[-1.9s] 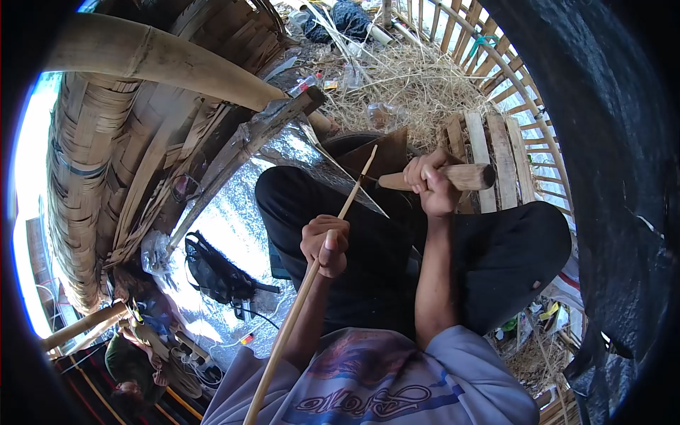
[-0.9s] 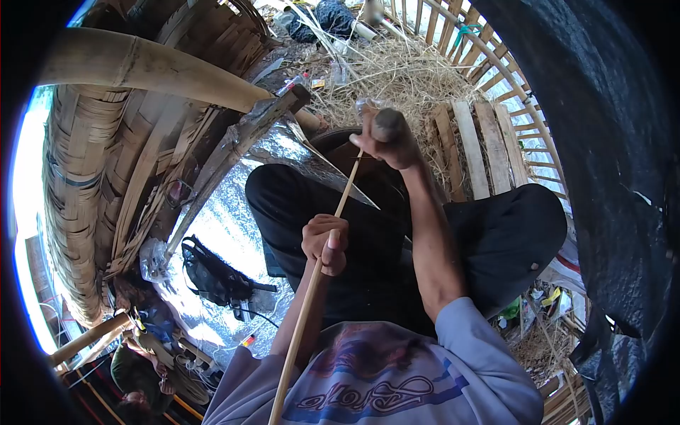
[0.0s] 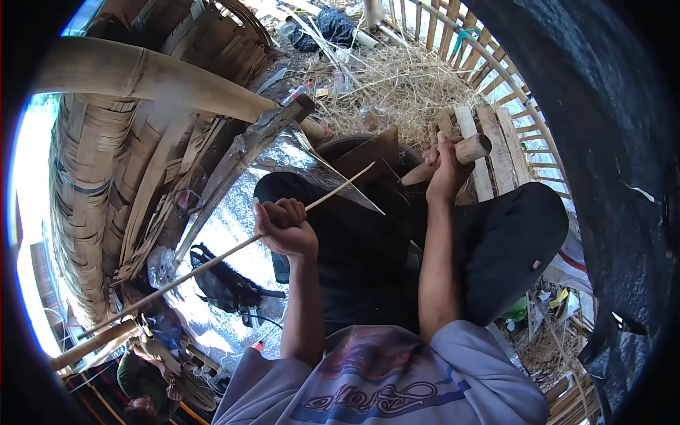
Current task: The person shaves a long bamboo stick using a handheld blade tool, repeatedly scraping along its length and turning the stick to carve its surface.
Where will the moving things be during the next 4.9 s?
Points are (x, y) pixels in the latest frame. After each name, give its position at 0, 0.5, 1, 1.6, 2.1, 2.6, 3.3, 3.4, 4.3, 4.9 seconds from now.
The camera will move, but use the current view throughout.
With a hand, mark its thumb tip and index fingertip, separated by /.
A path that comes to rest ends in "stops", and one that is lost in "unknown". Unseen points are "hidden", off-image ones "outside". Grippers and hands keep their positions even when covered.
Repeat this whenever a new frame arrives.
thin bamboo stick: (261, 235) (251, 194) (256, 205) (262, 204) (264, 207) (266, 205) (264, 208) (264, 208) (263, 204) (259, 212)
wooden-handled knife: (436, 164) (415, 171) (397, 166) (407, 164) (405, 155) (403, 157) (403, 166) (406, 158) (405, 159) (403, 168)
left hand: (253, 206)/(280, 230) (249, 164)/(274, 188) (254, 177)/(277, 201) (260, 171)/(283, 200) (263, 174)/(286, 203) (266, 170)/(290, 198) (266, 176)/(288, 204) (266, 177)/(288, 204) (265, 174)/(286, 201) (260, 185)/(281, 211)
right hand: (440, 135)/(445, 145) (416, 148)/(421, 158) (398, 149)/(399, 155) (401, 151)/(403, 158) (396, 145)/(400, 151) (389, 148)/(394, 154) (391, 154)/(394, 162) (389, 148)/(394, 156) (392, 146)/(398, 153) (390, 154)/(394, 162)

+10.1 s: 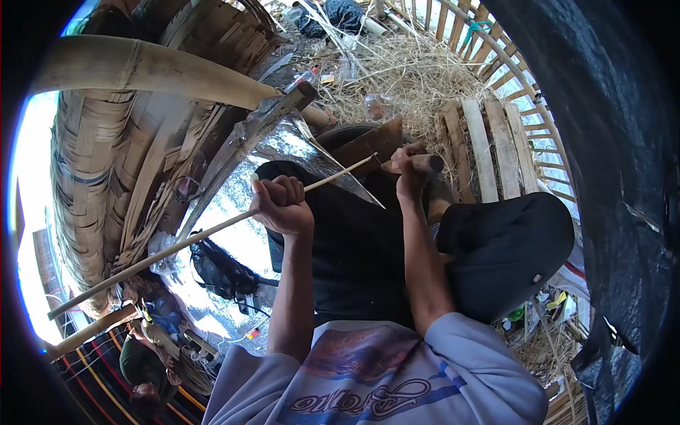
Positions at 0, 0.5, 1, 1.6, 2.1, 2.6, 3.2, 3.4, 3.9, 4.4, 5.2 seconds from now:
thin bamboo stick: (253, 212) (249, 208) (243, 202) (235, 201) (234, 200) (246, 206) (266, 244) (286, 256) (330, 276) (335, 282) (332, 276)
left hand: (249, 178)/(276, 201) (249, 177)/(273, 204) (238, 171)/(264, 196) (229, 173)/(256, 196) (227, 171)/(255, 194) (242, 177)/(269, 200) (269, 221)/(288, 225) (295, 242)/(311, 239) (358, 271)/(354, 266) (362, 268)/(354, 271) (358, 258)/(355, 264)
right hand: (399, 151)/(401, 158) (383, 155)/(388, 159) (388, 159)/(393, 164) (394, 154)/(399, 161) (384, 157)/(390, 160) (413, 147)/(417, 152) (407, 138)/(413, 147) (395, 138)/(402, 148) (391, 150)/(399, 159) (392, 157)/(397, 162) (393, 159)/(397, 164)

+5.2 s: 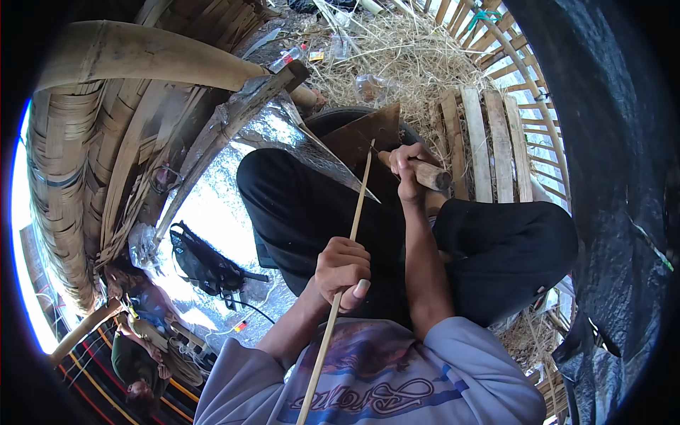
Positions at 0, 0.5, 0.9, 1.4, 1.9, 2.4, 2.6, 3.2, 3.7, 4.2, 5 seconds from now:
thin bamboo stick: (337, 297) (337, 296) (339, 298) (340, 297) (330, 298) (331, 292) (334, 293) (339, 293) (339, 291) (337, 291) (281, 288)
wooden-handled knife: (406, 167) (410, 172) (415, 167) (412, 174) (418, 168) (408, 153) (404, 151) (401, 146) (412, 145) (420, 146) (427, 169)
left hand: (366, 280)/(360, 282) (364, 280)/(360, 279) (360, 273)/(359, 277) (360, 274)/(360, 275) (346, 277)/(346, 278) (349, 283)/(355, 273) (358, 285)/(358, 272) (370, 284)/(365, 273) (370, 280)/(364, 270) (360, 279)/(356, 269) (289, 259)/(311, 254)
right hand: (400, 158)/(402, 163) (403, 162)/(405, 166) (411, 157)/(412, 161) (397, 163)/(403, 169) (415, 154)/(414, 161) (395, 148)/(402, 156) (383, 145)/(395, 152) (382, 143)/(398, 151) (387, 136)/(401, 146) (406, 132)/(413, 147) (411, 150)/(416, 164)

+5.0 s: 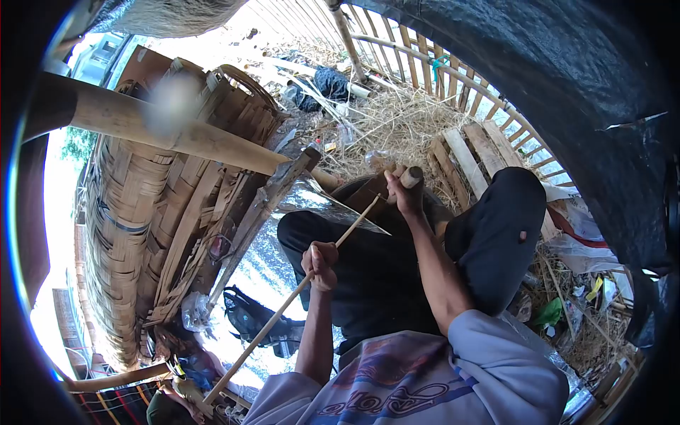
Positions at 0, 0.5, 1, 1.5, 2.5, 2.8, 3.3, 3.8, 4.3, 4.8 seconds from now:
thin bamboo stick: (308, 278) (308, 277) (286, 253) (274, 241) (292, 249) (293, 251) (302, 251) (295, 244) (316, 247) (286, 231)
wooden-handled knife: (402, 185) (393, 188) (413, 191) (417, 189) (399, 200) (404, 202) (398, 209) (398, 201) (394, 208) (411, 190)
left hand: (311, 250)/(329, 255) (308, 252)/(327, 258) (279, 233)/(301, 233) (267, 217)/(281, 214) (294, 218)/(314, 230) (291, 220)/(308, 233) (302, 217)/(325, 229) (294, 213)/(315, 223) (320, 211)/(338, 222) (284, 203)/(305, 213)
right hand: (385, 175)/(393, 184) (374, 185)/(383, 191) (412, 174)/(412, 181) (419, 175)/(420, 177) (385, 194)/(390, 197) (395, 192)/(399, 196) (387, 202)/(390, 204) (388, 193)/(392, 194) (382, 200)/(385, 201) (406, 177)/(412, 179)

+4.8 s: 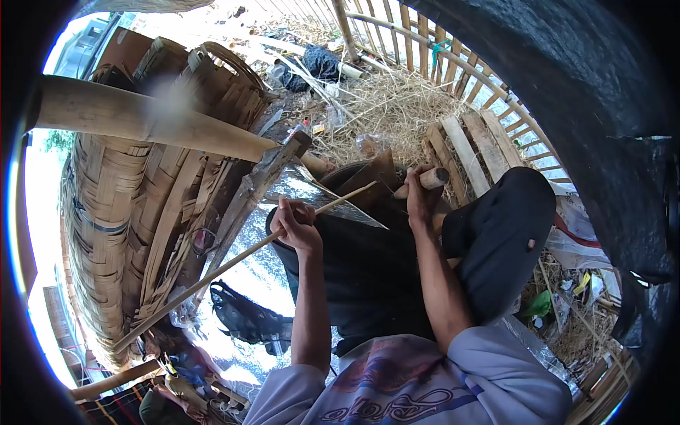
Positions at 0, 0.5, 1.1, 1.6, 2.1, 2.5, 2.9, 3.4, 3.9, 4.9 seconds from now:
wooden-handled knife: (415, 185) (400, 191) (401, 191) (404, 195) (403, 187) (403, 192) (403, 187) (402, 189) (407, 188) (399, 193)
left hand: (276, 201)/(300, 212) (278, 197)/(308, 209) (273, 200)/(296, 209) (278, 195)/(300, 206) (275, 200)/(301, 211) (281, 197)/(302, 207) (278, 190)/(299, 206) (286, 188)/(305, 203) (291, 190)/(310, 205) (275, 201)/(294, 215)
right hand: (411, 170)/(416, 172) (387, 180)/(394, 186) (393, 181)/(398, 182) (398, 184)/(402, 187) (392, 178)/(396, 181) (394, 181)/(398, 183) (394, 178)/(398, 179) (390, 181)/(394, 183) (395, 182)/(398, 183) (386, 184)/(390, 187)

